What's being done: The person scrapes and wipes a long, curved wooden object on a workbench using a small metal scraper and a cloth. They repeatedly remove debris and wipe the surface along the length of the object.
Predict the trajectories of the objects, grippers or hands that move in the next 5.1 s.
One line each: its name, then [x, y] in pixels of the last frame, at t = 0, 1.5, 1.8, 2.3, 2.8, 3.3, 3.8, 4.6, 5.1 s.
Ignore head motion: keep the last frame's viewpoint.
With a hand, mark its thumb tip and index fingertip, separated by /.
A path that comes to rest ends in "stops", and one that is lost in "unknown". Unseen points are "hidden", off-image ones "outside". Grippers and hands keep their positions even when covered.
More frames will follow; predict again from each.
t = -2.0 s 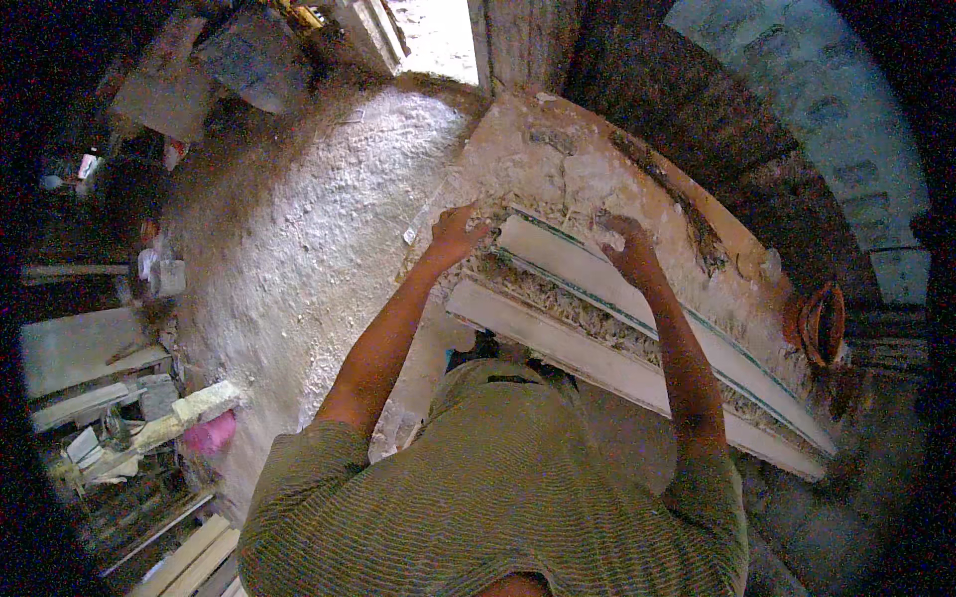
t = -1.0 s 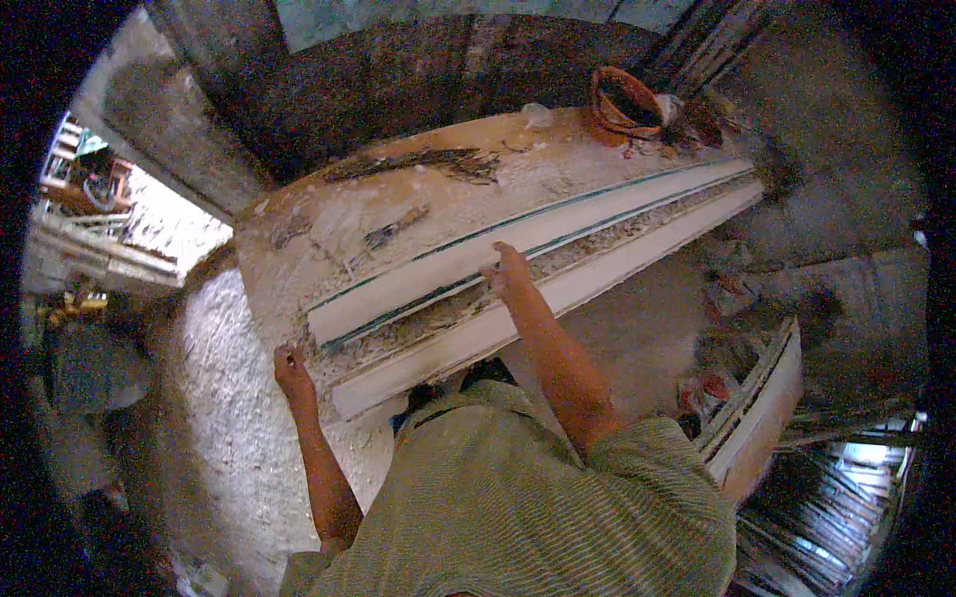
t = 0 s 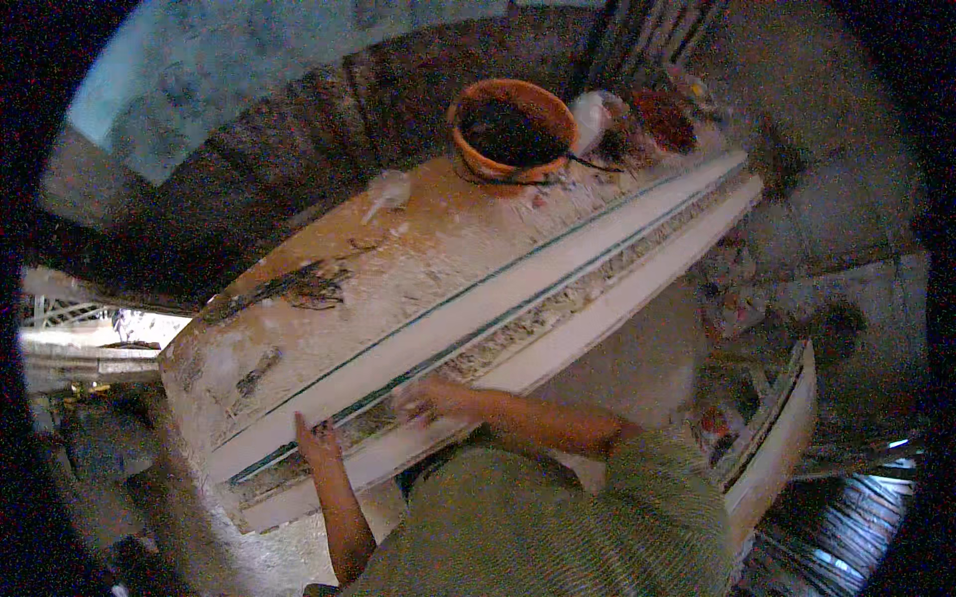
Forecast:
white plaster molding strip (from the green mold): [485, 301] [477, 303] [463, 321] [446, 321] [436, 327] [407, 343] [319, 395] [455, 265] [455, 265]
long green mold: [493, 324] [484, 321] [469, 336] [461, 338] [458, 340] [431, 358] [466, 293] stops
white plaster molding strip (from the tan mold): [530, 366] [530, 366] [530, 366] [530, 366] [530, 366] [530, 366] [530, 366] [381, 445] [420, 425]
long tan mold: [539, 381] [539, 381] [539, 381] [539, 381] [539, 381] [539, 381] [539, 381] [392, 459] [428, 442]
left hand: [296, 413]/[306, 409] [299, 409]/[298, 419] [294, 423]/[291, 429] [335, 392]/[305, 403] [347, 393]/[317, 389] [344, 404]/[315, 398] [267, 523]/[268, 526] [259, 514]/[258, 509] [246, 518]/[248, 510]
right hand: [407, 391]/[399, 399] [640, 202]/[638, 215] [630, 217]/[634, 227] [604, 195]/[613, 201] [595, 208]/[615, 207] [535, 219]/[542, 193] [447, 266]/[450, 250] [355, 390]/[348, 372] [393, 424]/[391, 408]

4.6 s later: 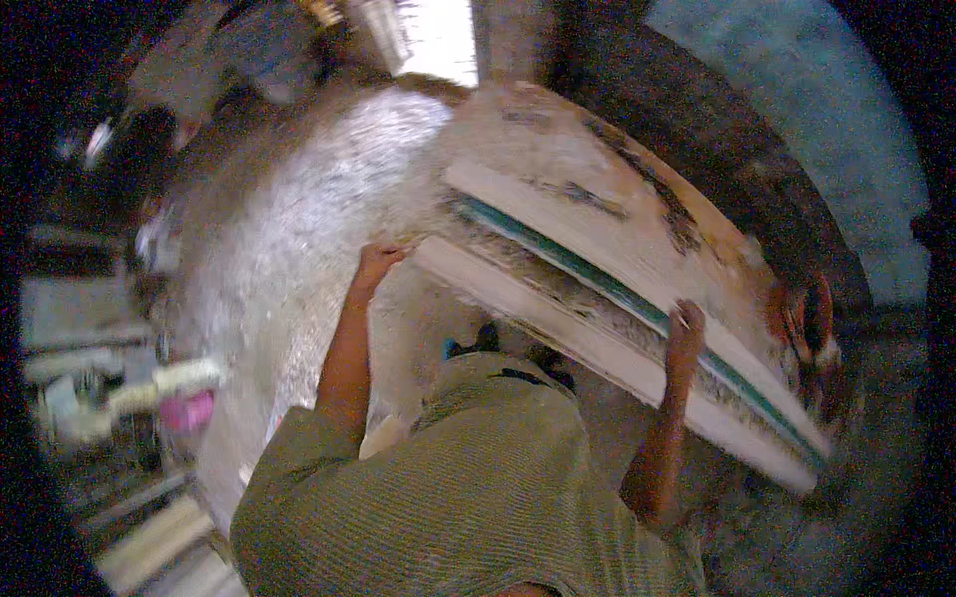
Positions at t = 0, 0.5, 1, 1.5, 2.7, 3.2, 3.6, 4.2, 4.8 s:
white plaster molding strip (from the tan mold): [590, 343] [623, 359] [619, 359] [624, 363] [630, 375] [642, 386] [618, 381] [643, 391] [655, 383]
long tan mold: [583, 360] [612, 372] [609, 375] [613, 377] [623, 392] [631, 400] [607, 395] [632, 406] [645, 398]
left hand: [405, 250]/[403, 244] [386, 236]/[389, 234] [382, 244]/[383, 237] [379, 234]/[388, 231] [493, 292]/[491, 297] [480, 275]/[474, 278] [503, 285]/[493, 280] [484, 277]/[472, 275] [515, 271]/[510, 274]
right hand: [670, 311]/[679, 299] [648, 351]/[661, 343] [640, 370]/[649, 366] [644, 371]/[659, 371] [643, 389]/[635, 384] [736, 412]/[744, 408] [742, 414]/[747, 409] [740, 442]/[738, 446] [749, 426]/[749, 429]

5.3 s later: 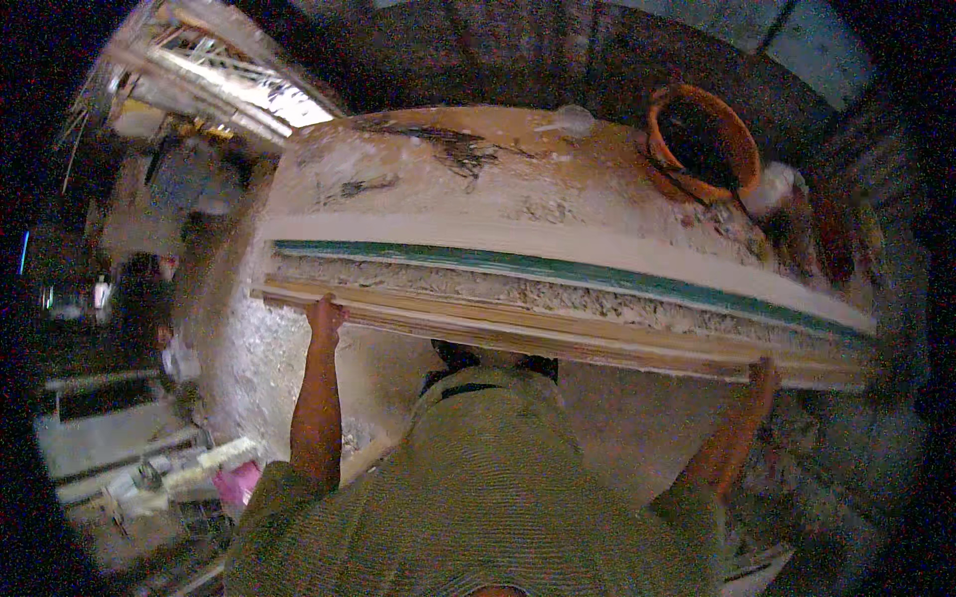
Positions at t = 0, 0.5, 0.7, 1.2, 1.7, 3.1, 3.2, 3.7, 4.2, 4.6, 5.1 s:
white plaster molding strip (from the tan mold): [541, 316] [537, 306] [529, 301] [539, 296] [491, 331] stops
small metal scraper: [366, 187] [366, 187] [366, 187] [366, 187] [366, 187] [366, 187] [366, 187] [366, 187] [366, 187] [361, 178] [340, 191]
left hand: [331, 293]/[332, 298] [337, 275]/[336, 278] [360, 283]/[351, 280] [451, 310]/[447, 308] [616, 430]/[632, 412] [586, 553]/[610, 547] [577, 547]/[602, 542] [511, 523]/[538, 516] [421, 328]/[437, 327] [251, 309]/[259, 307] [262, 300]/[274, 298]
right hand: [758, 358]/[759, 361] [756, 318]/[759, 319] [750, 303]/[756, 303] [749, 304]/[757, 301] [696, 232]/[693, 213] [658, 75]/[673, 68] [653, 76]/[669, 69] [616, 62]/[635, 62] [434, 142]/[434, 131] [386, 181]/[380, 171] [367, 123]/[373, 119]

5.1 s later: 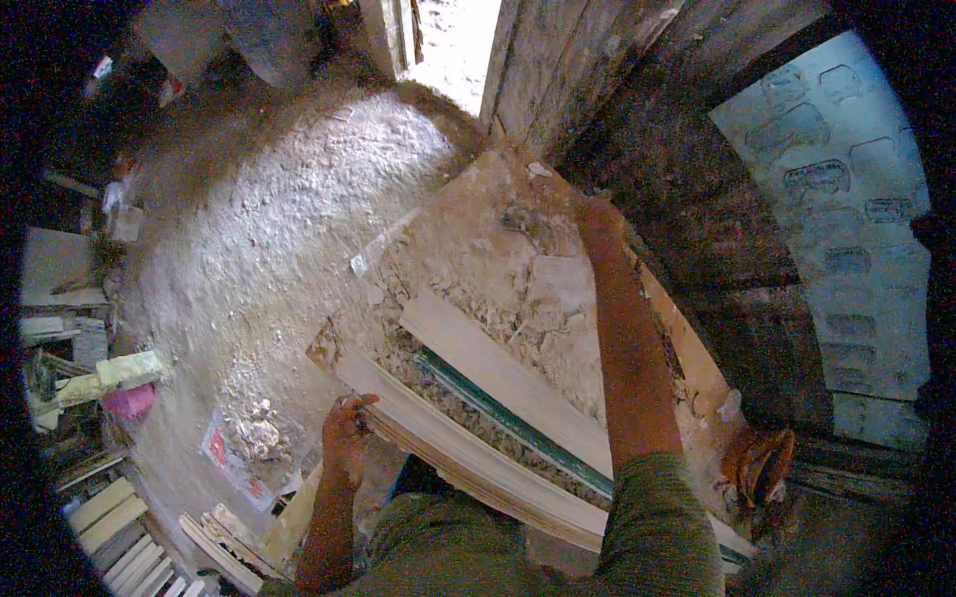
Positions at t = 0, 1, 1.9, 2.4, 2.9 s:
small metal scraper: [557, 340] [498, 356] [594, 407] [495, 338] [623, 430]
left hand: [349, 400]/[363, 397] [469, 414]/[458, 359] [456, 399]/[456, 351] [414, 340]/[404, 312] [497, 389]/[500, 367]
right hand: [582, 209]/[586, 206] [508, 387]/[506, 365] [591, 428]/[594, 416] [484, 366]/[490, 356] [622, 443]/[623, 437]

